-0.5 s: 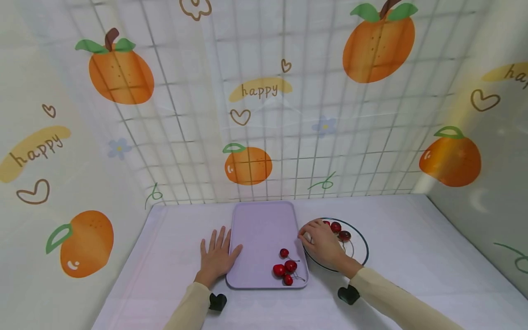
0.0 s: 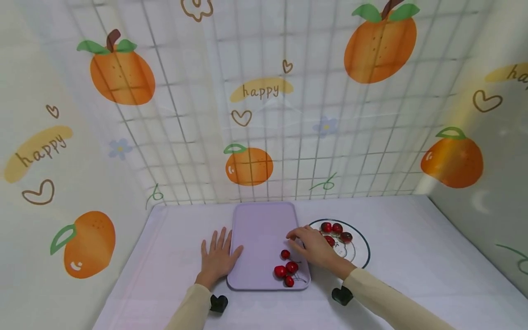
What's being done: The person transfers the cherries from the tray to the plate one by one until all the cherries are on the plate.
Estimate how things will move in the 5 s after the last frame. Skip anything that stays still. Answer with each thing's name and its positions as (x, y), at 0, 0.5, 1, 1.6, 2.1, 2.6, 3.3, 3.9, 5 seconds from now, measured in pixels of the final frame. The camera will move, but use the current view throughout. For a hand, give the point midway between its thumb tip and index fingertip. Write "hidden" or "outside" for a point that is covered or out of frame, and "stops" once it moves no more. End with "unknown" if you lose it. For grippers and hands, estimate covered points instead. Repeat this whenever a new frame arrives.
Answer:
small red cherry: (285, 254) (285, 255) (286, 251) (286, 247) (289, 240) (300, 237) (312, 237) (314, 237) hidden
right hand: (304, 237) (300, 244) (301, 249) (302, 246) (304, 239) (314, 237) (327, 235) (330, 234) (308, 246)

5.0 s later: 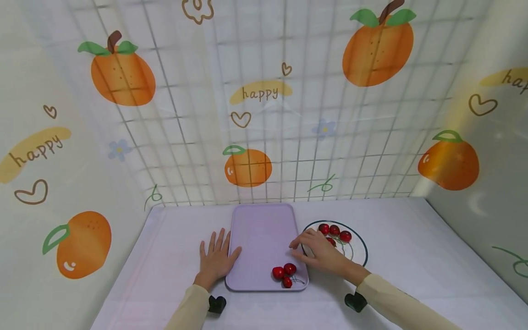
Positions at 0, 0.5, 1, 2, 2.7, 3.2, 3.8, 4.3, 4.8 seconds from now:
red cherry: (290, 269) (290, 269) (290, 269) (292, 252) (306, 240) (311, 239) stops
right hand: (307, 248) (304, 256) (304, 261) (308, 251) (320, 238) (326, 236) (325, 234) (314, 240) (299, 247)

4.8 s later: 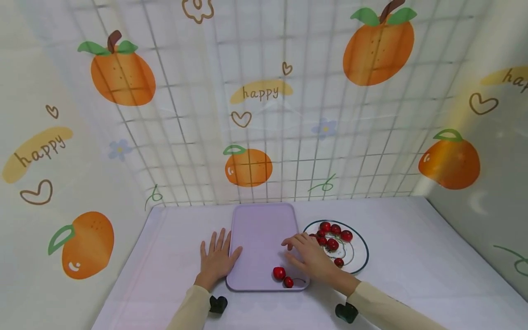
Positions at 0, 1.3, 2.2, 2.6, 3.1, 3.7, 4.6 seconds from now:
large red cherry: (279, 273) (279, 272) (280, 268) (284, 257) (295, 248) (302, 241) (312, 240)
right hand: (300, 247) (292, 266) (293, 263) (297, 253) (307, 245) (315, 239) (324, 235)

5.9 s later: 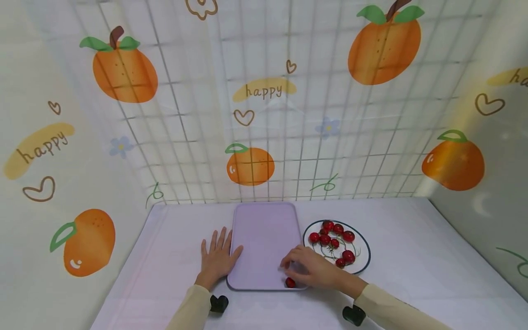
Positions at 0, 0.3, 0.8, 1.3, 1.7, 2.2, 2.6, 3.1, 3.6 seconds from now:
small long-stemmed cherry: (290, 282) (290, 283) (290, 279) (289, 269) (293, 259) (303, 250) (308, 245) (314, 245) (315, 243)
right hand: (299, 265) (299, 271) (300, 275) (300, 266) (305, 258) (314, 249) (319, 244) (325, 244) (325, 241)

